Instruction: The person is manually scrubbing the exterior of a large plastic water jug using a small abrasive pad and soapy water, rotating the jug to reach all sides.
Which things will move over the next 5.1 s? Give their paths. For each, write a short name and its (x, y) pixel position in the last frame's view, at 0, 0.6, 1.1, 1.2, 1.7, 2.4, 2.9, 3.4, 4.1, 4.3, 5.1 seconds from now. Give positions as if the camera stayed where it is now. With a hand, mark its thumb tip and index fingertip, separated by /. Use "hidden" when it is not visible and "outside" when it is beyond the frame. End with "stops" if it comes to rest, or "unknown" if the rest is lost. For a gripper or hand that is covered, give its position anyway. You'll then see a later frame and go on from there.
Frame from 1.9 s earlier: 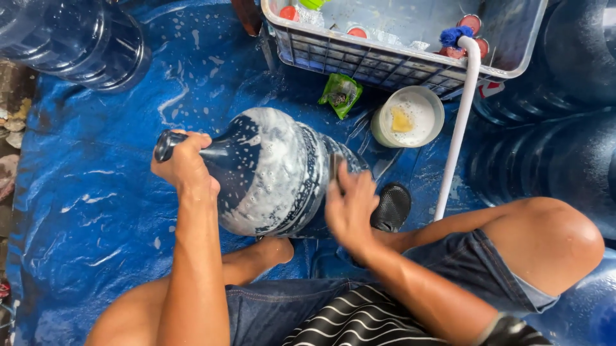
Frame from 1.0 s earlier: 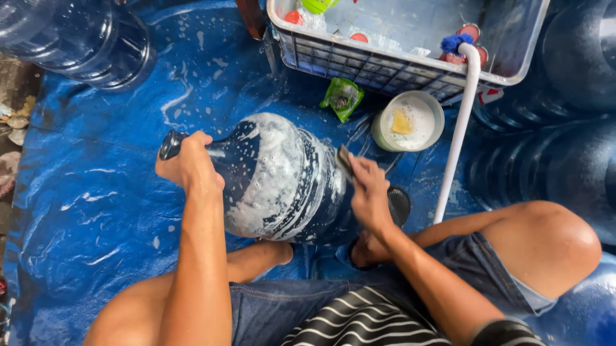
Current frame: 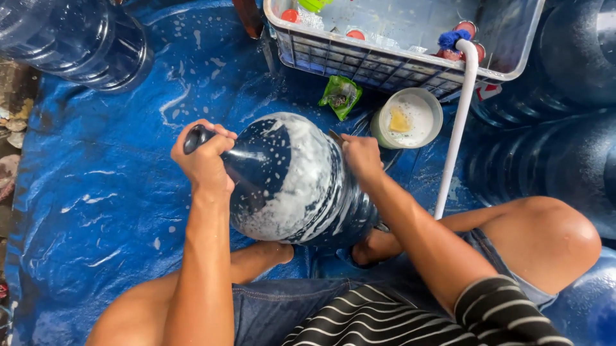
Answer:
large soapy blue water jug: (294, 179) (282, 184) (281, 177) (287, 176) (287, 174) (282, 178) (288, 171) (289, 160) (285, 167) (285, 169) (288, 171)
small dark abrasive pad: (336, 138) (323, 187) (348, 168) (354, 152) (349, 169) (337, 173) (351, 187) (341, 180) (333, 155) (351, 152) (332, 183)
left hand: (234, 144)/(216, 130) (208, 140)/(175, 145) (205, 133)/(190, 141) (220, 134)/(202, 124) (219, 145)/(201, 137) (208, 142)/(183, 141) (217, 135)/(200, 136) (209, 141)/(191, 142) (220, 141)/(203, 134) (219, 144)/(200, 135) (214, 137)/(200, 140)
right hand: (337, 142)/(341, 141) (337, 204)/(326, 189) (358, 190)/(352, 167) (363, 169)/(360, 147) (344, 189)/(351, 166) (350, 191)/(341, 170) (342, 207)/(352, 181) (341, 204)/(343, 182) (354, 177)/(339, 158) (368, 174)/(356, 153) (322, 209)/(339, 179)

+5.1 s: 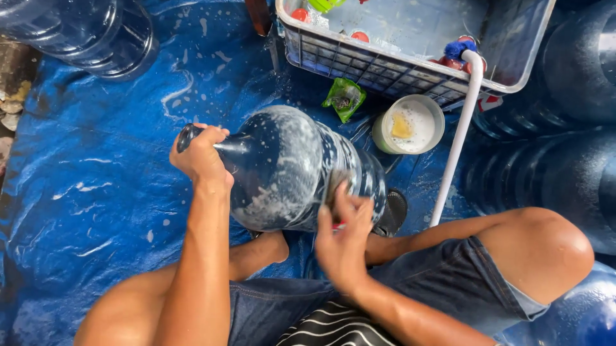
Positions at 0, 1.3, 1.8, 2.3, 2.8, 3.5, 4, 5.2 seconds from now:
large soapy blue water jug: (294, 170) (295, 173) (289, 168) (288, 168) (279, 165) (275, 167) (271, 167) (274, 179)
small dark abrasive pad: (337, 185) (340, 132) (371, 165) (382, 159) (408, 136) (342, 145) (347, 155) (331, 173)
left hand: (222, 130)/(208, 132) (228, 138)/(214, 136) (208, 138)/(195, 150) (203, 148)/(193, 151) (193, 136)/(168, 137) (194, 130)/(152, 158) (189, 131)/(146, 163) (198, 134)/(167, 134)
right hand: (325, 209)/(344, 180) (340, 140)/(340, 136) (364, 188)/(372, 169) (385, 177)/(390, 160) (410, 140)/(410, 138) (339, 163)/(342, 148) (354, 178)/(349, 157) (350, 195)/(332, 174)

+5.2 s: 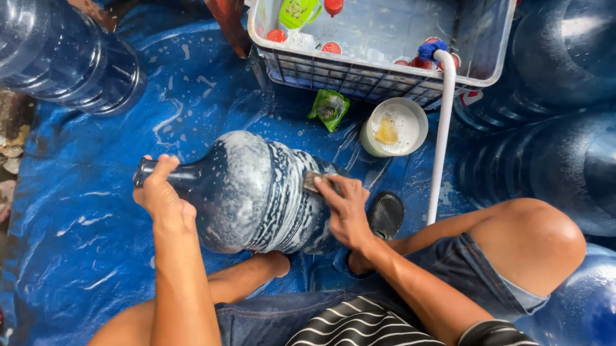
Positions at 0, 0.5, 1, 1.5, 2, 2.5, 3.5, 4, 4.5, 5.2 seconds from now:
large soapy blue water jug: (260, 194) (269, 176) (263, 190) (263, 188) (263, 187) (262, 186) (261, 190) (264, 193) (264, 192) (269, 193)
small dark abrasive pad: (315, 182) (343, 157) (328, 157) (330, 156) (332, 157) (313, 164) (323, 162) (332, 172) (320, 184) (329, 156)
left hand: (179, 160)/(150, 163) (191, 162)/(169, 157) (187, 159)/(161, 167) (178, 163)/(149, 188) (182, 158)/(150, 186) (181, 157)/(146, 184) (186, 160)/(163, 169) (186, 162)/(164, 170) (184, 169)/(160, 172) (193, 156)/(156, 175)
right hand: (336, 201)/(315, 183) (340, 173)/(345, 158) (333, 167)/(333, 160) (331, 174)/(333, 160) (332, 176)/(336, 159) (324, 191)/(314, 161) (340, 189)/(329, 157) (348, 195)/(331, 170) (342, 212)/(321, 187) (334, 164)/(334, 158)

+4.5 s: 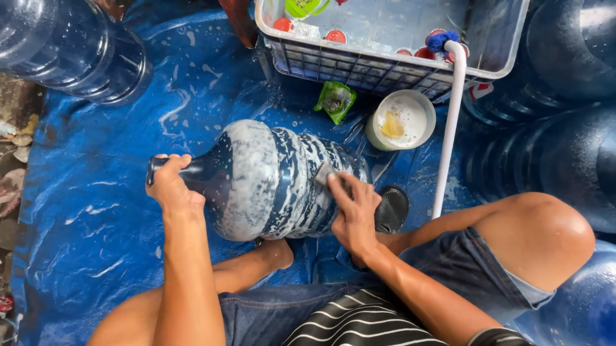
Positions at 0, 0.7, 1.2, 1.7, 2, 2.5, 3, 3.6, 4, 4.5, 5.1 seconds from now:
large soapy blue water jug: (269, 182) (274, 183) (268, 184) (272, 186) (265, 177) (266, 178) (261, 171) (265, 180) (265, 179) (272, 179) (278, 178)
small dark abrasive pad: (326, 175) (336, 148) (338, 158) (351, 168) (344, 170) (343, 156) (329, 170) (325, 148) (322, 154) (330, 160) (344, 144)
left hand: (191, 157)/(166, 159) (200, 144)/(162, 162) (192, 152)/(163, 165) (204, 150)/(171, 148) (200, 152)/(167, 143) (206, 147)/(177, 139) (171, 159)/(148, 167) (197, 150)/(170, 143) (206, 148)/(178, 138) (205, 149)/(180, 144) (221, 150)/(189, 142)
right hand: (348, 205)/(327, 178) (340, 156)/(340, 150) (340, 174)/(342, 159) (360, 185)/(357, 163) (355, 189)/(348, 166) (351, 170)/(345, 150) (343, 201)/(332, 167) (343, 161)/(323, 138) (334, 173)/(324, 148) (325, 180)/(329, 158) (345, 159)/(346, 141)

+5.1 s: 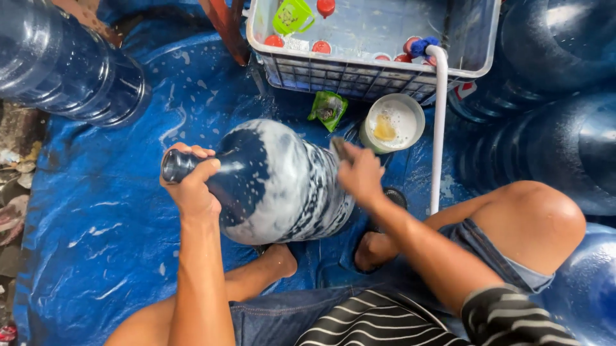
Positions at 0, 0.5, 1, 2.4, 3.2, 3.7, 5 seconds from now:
large soapy blue water jug: (277, 184) (277, 175) (266, 183) (265, 187) (261, 186) (264, 189) (256, 180)
small dark abrasive pad: (339, 149) (387, 127) (297, 156) (296, 173) (333, 183) (339, 173) (335, 152)
left hand: (221, 159)/(191, 153) (205, 163)/(169, 146) (178, 163)/(151, 173) (188, 161)/(156, 179) (176, 169)/(143, 196) (185, 168)/(158, 176) (180, 164)/(154, 174)
right hand: (341, 162)/(340, 146) (391, 136)/(391, 136) (307, 177)/(299, 148) (292, 193)/(298, 177) (328, 198)/(334, 188) (337, 185)/(345, 174) (337, 170)/(336, 152)

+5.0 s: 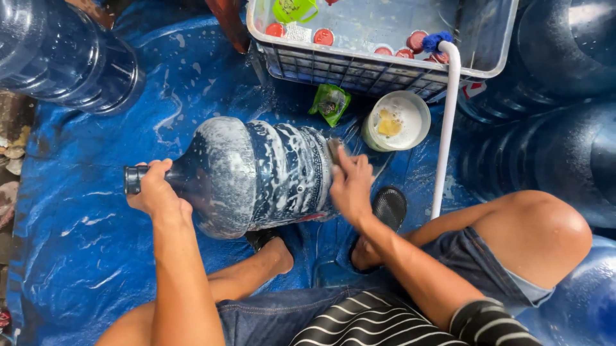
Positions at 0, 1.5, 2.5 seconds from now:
small dark abrasive pad: (335, 150) (343, 159) (327, 143)
left hand: (173, 160)/(145, 169) (180, 147)/(137, 150) (196, 171)/(160, 160)

